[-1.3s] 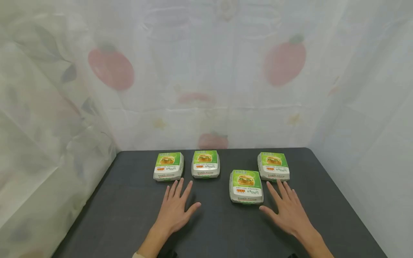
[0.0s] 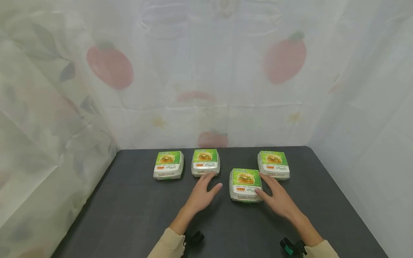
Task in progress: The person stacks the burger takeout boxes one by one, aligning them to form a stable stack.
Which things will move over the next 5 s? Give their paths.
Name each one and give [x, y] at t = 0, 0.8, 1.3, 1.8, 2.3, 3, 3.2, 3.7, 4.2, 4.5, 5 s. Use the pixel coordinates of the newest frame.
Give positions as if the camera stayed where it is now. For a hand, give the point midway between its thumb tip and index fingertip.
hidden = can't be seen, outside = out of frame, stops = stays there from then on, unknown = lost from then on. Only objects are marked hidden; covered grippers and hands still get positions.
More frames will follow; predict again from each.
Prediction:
green and white burger box: [246, 185] [245, 185] [244, 185] [236, 187] [228, 193] [225, 201] stops
left hand: [215, 179] [233, 179] [230, 179] [222, 181] [214, 187] [211, 195] stops
right hand: [254, 182] [252, 181] [250, 181] [242, 182] [233, 188] [230, 196] [231, 196] [241, 188] [255, 178] [261, 174] [270, 167]

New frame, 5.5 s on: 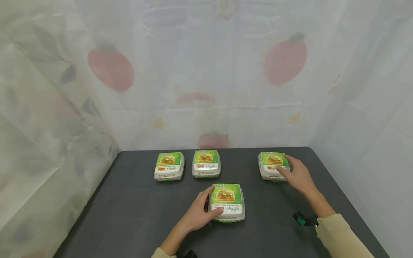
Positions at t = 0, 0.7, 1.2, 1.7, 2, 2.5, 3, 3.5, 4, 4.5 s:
green and white burger box: [274, 166] [274, 166] [274, 166] [274, 165] [274, 164] [268, 164] [260, 169] [250, 176] [246, 182] [244, 183]
right hand: [278, 162] [279, 164] [278, 166] [279, 165] [278, 163] [273, 163] [265, 168] [256, 176] [251, 181] [250, 182]

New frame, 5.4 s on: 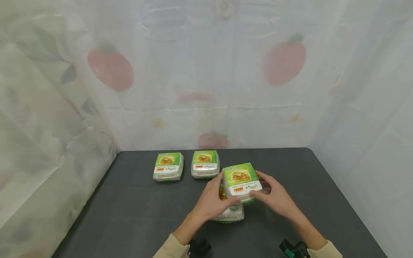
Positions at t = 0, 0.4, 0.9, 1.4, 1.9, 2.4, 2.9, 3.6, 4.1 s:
green and white burger box: [242, 183] [235, 184] [228, 188] [226, 192] stops
left hand: [227, 183] [219, 183] [211, 187] [210, 191] [210, 192] [210, 192] [210, 192] [205, 187] [195, 169]
right hand: [249, 182] [244, 185] [238, 189] [236, 193] [235, 192] stops

